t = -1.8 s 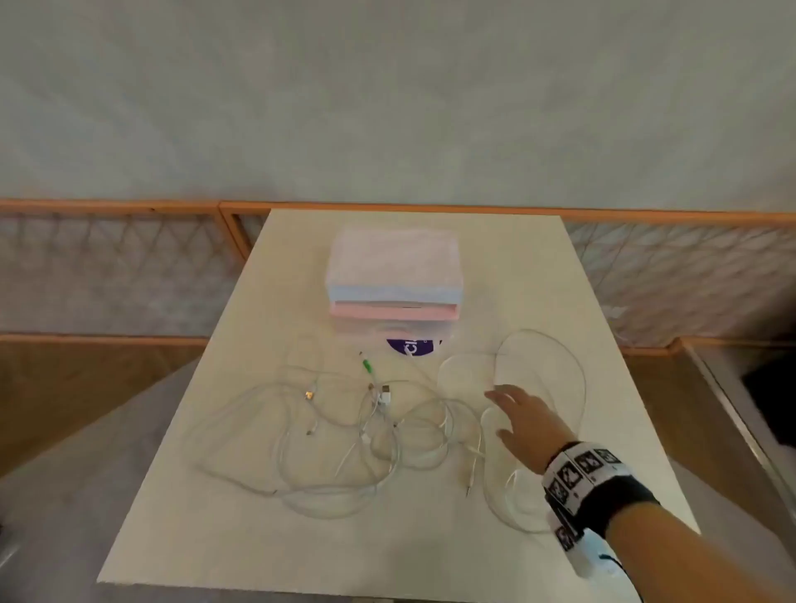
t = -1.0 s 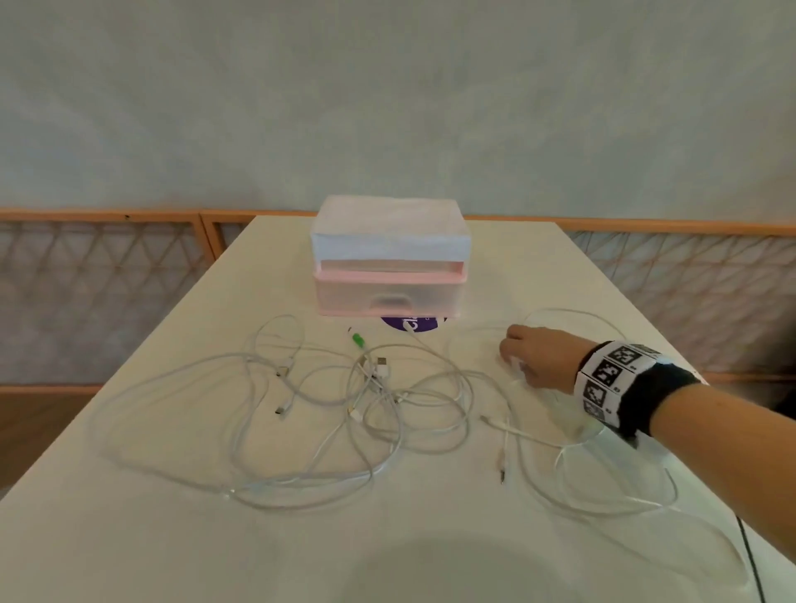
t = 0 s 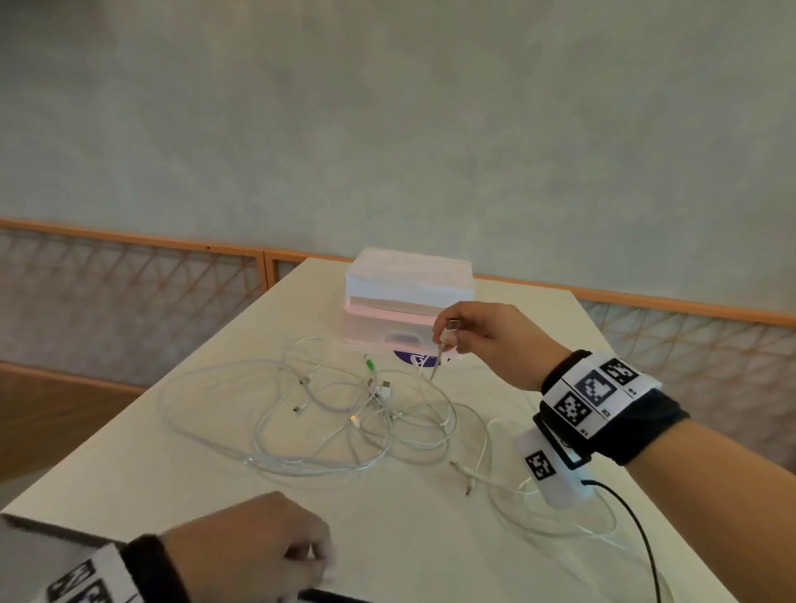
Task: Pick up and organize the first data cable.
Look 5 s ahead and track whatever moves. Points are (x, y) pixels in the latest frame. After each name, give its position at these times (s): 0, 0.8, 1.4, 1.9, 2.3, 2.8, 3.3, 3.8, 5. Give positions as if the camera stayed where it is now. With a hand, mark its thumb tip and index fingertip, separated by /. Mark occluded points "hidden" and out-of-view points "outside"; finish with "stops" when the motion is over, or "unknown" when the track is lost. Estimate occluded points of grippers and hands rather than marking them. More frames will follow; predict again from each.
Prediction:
white USB cable: hidden (422, 311) (430, 312) (449, 298) (423, 270) (411, 306) (291, 328) (346, 337) (335, 340)
white data cable: (510, 491) (510, 491) (510, 491) (510, 491) (510, 491) (510, 491) (510, 491) (500, 462) (361, 364)

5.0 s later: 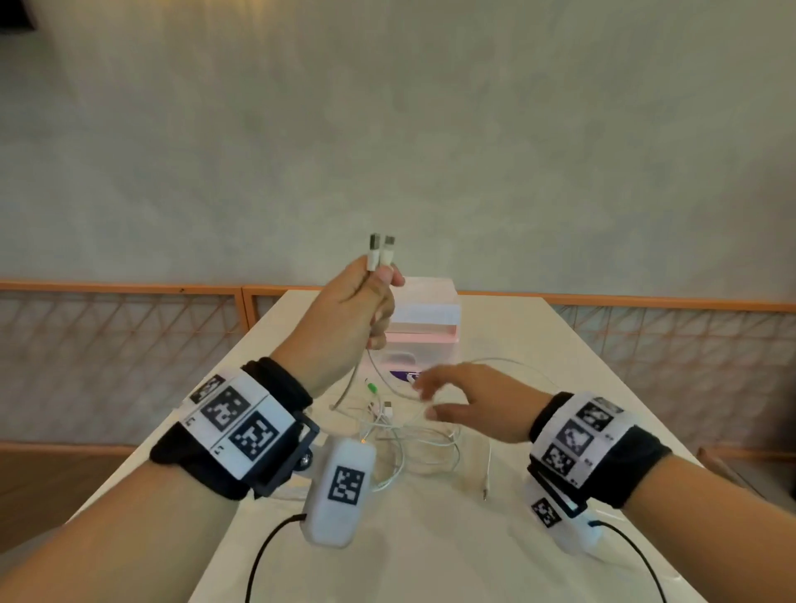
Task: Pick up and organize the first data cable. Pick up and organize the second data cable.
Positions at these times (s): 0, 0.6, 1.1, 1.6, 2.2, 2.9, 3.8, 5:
white USB cable: (358, 361) (298, 367) (281, 379) (319, 409) (331, 409) (365, 385) (367, 377) (379, 413)
white data cable: (388, 379) (409, 350) (348, 419) (407, 442) (425, 417) (400, 404) (389, 398) hidden
flat white cable with audio jack: (566, 527) (566, 527) (566, 527) (566, 527) (566, 527) (566, 527) (566, 527) (406, 513)
white USB cable: (498, 389) (498, 389) (498, 389) (482, 375) (479, 379) (512, 369) (438, 387) (428, 404)
left hand: (384, 264)/(402, 287) (325, 281)/(341, 304) (310, 287)/(327, 310) (369, 320)/(386, 338) (377, 321)/(395, 338) (400, 310)/(419, 302) (371, 272)/(391, 294) (408, 311)/(405, 345)
right hand: (423, 407)/(412, 390) (529, 283)/(505, 283) (520, 352)/(521, 359) (535, 418)/(544, 392) (537, 415)/(537, 398) (520, 343)/(517, 339) (439, 351)/(454, 351) (409, 319)/(404, 325)

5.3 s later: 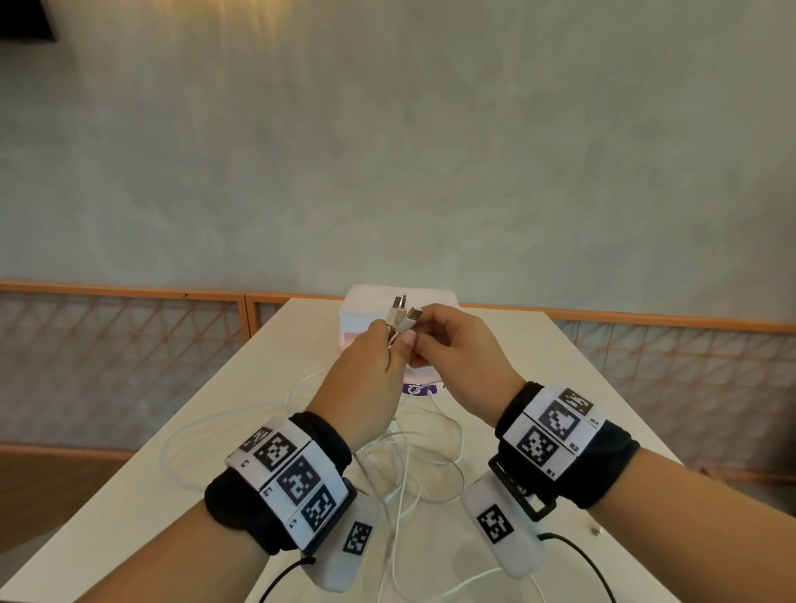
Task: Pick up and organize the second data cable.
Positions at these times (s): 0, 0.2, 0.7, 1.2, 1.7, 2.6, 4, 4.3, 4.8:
white USB cable: (379, 429) (380, 432) (369, 434) (319, 404) (327, 433) (341, 351) (323, 389) (308, 440) (308, 476)
white data cable: hidden hidden hidden (337, 431) (340, 453) (373, 352) (375, 382) (367, 454) (365, 515)
flat white cable with audio jack: (398, 535) (397, 532) (391, 480) (487, 350) (351, 514) (442, 358) (438, 364) (453, 449) (425, 579)
white USB cable: (429, 429) (430, 432) (441, 390) (432, 390) (359, 458) (418, 356) (413, 375) (412, 448) (421, 459)
left hand: (411, 324)/(403, 351) (404, 317)/(400, 349) (394, 304)/(411, 336) (314, 274)/(330, 299) (338, 284)/(355, 313) (237, 226)/(256, 256) (251, 280)/(263, 307) (263, 288)/(273, 316) (317, 335)/(326, 362)
right hand: (410, 334)/(402, 335) (405, 346)/(404, 338) (394, 407)/(398, 413) (488, 353)/(476, 369) (315, 412)/(306, 363) (473, 367)/(476, 369) (549, 334)/(546, 342) (570, 455)/(561, 462) (465, 413)/(446, 389)

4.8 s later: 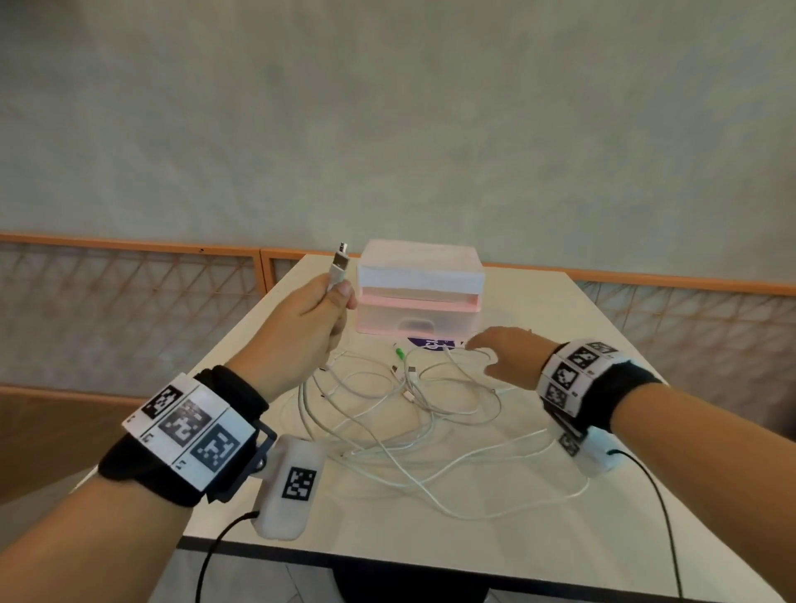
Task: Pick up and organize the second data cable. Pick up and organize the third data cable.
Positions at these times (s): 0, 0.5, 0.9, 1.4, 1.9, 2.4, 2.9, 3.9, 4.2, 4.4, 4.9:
white USB cable: (336, 416) (331, 419) (333, 423) (339, 427) (336, 429) (338, 427) (368, 410) (378, 411) (357, 401) (339, 406) (324, 429)
white data cable: (392, 454) (390, 456) (392, 461) (397, 463) (395, 463) (398, 462) hidden hidden hidden (389, 437) (387, 455)
flat white cable with audio jack: (454, 512) (449, 509) (457, 513) (457, 518) (460, 519) (459, 520) (453, 477) (451, 467) (469, 472) (464, 441) (483, 503)
white USB cable: (448, 404) (473, 337) (497, 382) (487, 430) (479, 434) (478, 428) hidden hidden hidden hidden (501, 427)
white charging cable: (462, 407) (462, 407) (462, 407) (465, 402) (463, 396) (469, 381) (444, 372) (424, 363) (414, 356) (408, 345) (476, 337)
left hand: (343, 280)/(352, 307) (338, 293)/(347, 319) (335, 299)/(343, 323) (342, 300)/(351, 325) (342, 304)/(350, 330) (346, 304)/(354, 331) (383, 287)/(410, 311) (396, 291)/(407, 319) (357, 265)/(371, 288) (293, 242)/(310, 266) (271, 254)/(288, 278)
right hand: (486, 366)/(466, 343) (494, 269)/(494, 296) (556, 326)/(515, 305) (475, 411)/(479, 409) (473, 412)/(477, 413) (491, 365)/(484, 371) (423, 337)/(426, 321) (400, 355)/(404, 338) (428, 372)/(417, 387) (477, 350)/(469, 367) (571, 308)/(557, 318)

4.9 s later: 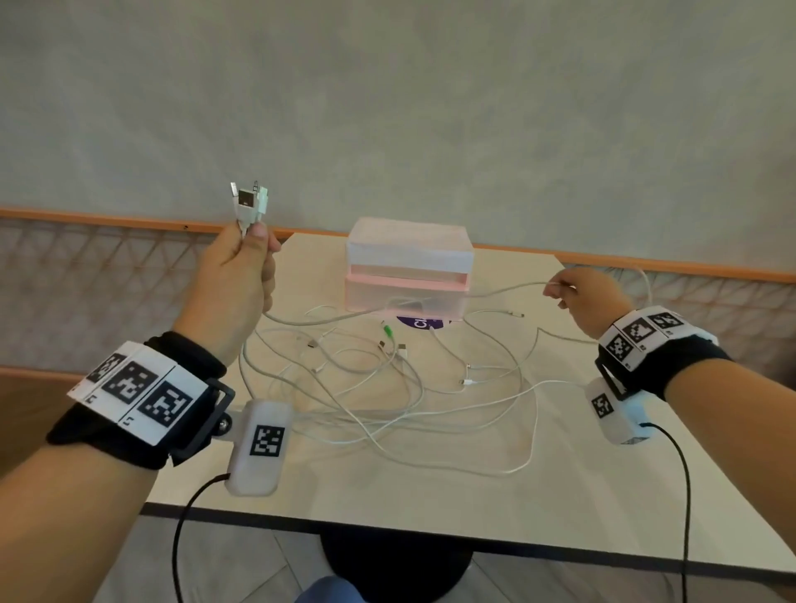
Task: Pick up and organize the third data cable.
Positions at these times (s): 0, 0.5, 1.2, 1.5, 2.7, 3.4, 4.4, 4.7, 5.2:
white USB cable: (311, 400) (362, 402) (361, 401) (352, 401) (304, 400) (307, 393) (358, 386) (359, 389) (343, 370)
white data cable: (373, 425) (397, 428) (429, 433) (426, 434) hidden (375, 427) hidden hidden hidden
flat white cable with audio jack: (466, 470) (480, 481) (478, 481) (475, 484) (426, 478) (445, 476) (430, 453) (417, 441) (423, 446)
white USB cable: (485, 398) (504, 387) (529, 373) (524, 371) hidden hidden hidden hidden hidden
white charging cable: (460, 297) (453, 301) (460, 286) (478, 267) (341, 391) (338, 383) (393, 394) (391, 394) (375, 376)
white cable with green plug: (392, 385) (392, 385) (392, 385) (392, 385) (378, 365) (381, 318) (411, 337) (408, 341) (393, 321)
left hand: (256, 223)/(273, 249) (436, 287)/(389, 281) (369, 289)/(368, 294) (351, 280)/(352, 289) (300, 270)/(285, 300) (304, 267)/(287, 298) (369, 270)/(371, 288) (384, 266)/(393, 284) (346, 247)/(361, 268)
right hand: (558, 287)/(544, 296) (455, 292)/(444, 306) (523, 292)/(519, 310) (564, 263)/(549, 273) (406, 367)/(413, 354) (456, 328)/(461, 336) (381, 306)/(381, 290) (378, 304)/(388, 295) (378, 340)/(383, 345)

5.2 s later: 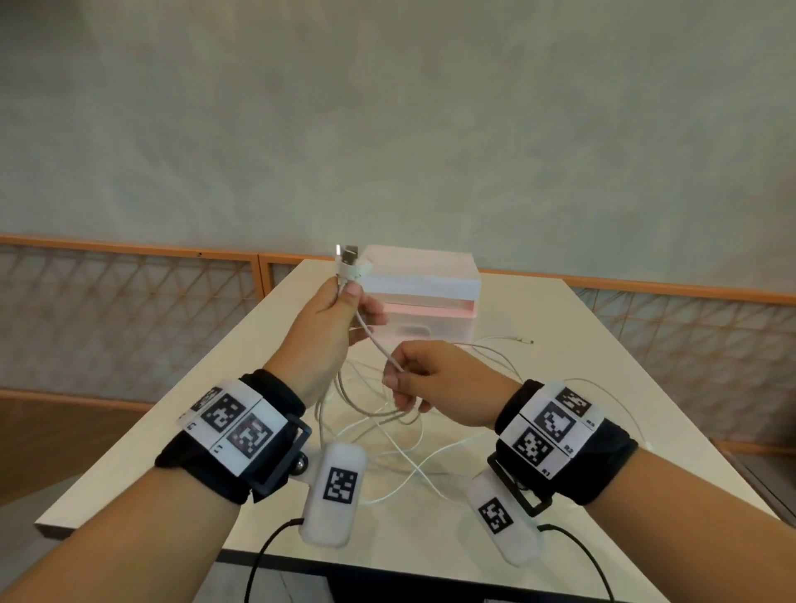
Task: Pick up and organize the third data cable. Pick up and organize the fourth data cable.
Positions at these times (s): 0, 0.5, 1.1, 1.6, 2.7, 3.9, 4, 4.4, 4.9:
white USB cable: (348, 404) (304, 407) (300, 416) (288, 406) (316, 420) (307, 425) (304, 425) (298, 425) (304, 427)
white data cable: hidden hidden hidden (373, 469) (405, 480) (371, 471) (368, 469) (364, 468) (376, 473)
flat white cable with audio jack: (429, 485) (419, 508) (447, 518) (449, 519) (470, 525) (445, 520) (441, 519) (441, 517) (446, 524)
white USB cable: hidden hidden hidden (491, 401) (510, 404) hidden hidden hidden hidden
white charging cable: (379, 416) (361, 414) (339, 411) (333, 402) hidden (348, 429) (344, 428) (341, 431) (352, 433)
white cable with green plug: (396, 367) (369, 358) (380, 345) (444, 293) (462, 324) (388, 386) (383, 385) (383, 394) (399, 399)
left hand: (353, 281)/(367, 302) (288, 260)/(299, 282) (269, 275)/(282, 297) (247, 263)/(262, 282) (293, 277)/(306, 297) (287, 296)/(301, 316) (284, 296)/(298, 315) (277, 295)/(291, 313) (284, 295)/(299, 314)
right hand: (384, 373)/(389, 378) (413, 354)/(406, 364) (459, 296)/(456, 303) (532, 243)/(532, 246) (517, 232)/(507, 239) (431, 367)/(444, 372) (431, 372)/(452, 381) (438, 405)/(457, 392) (445, 386)/(454, 381)

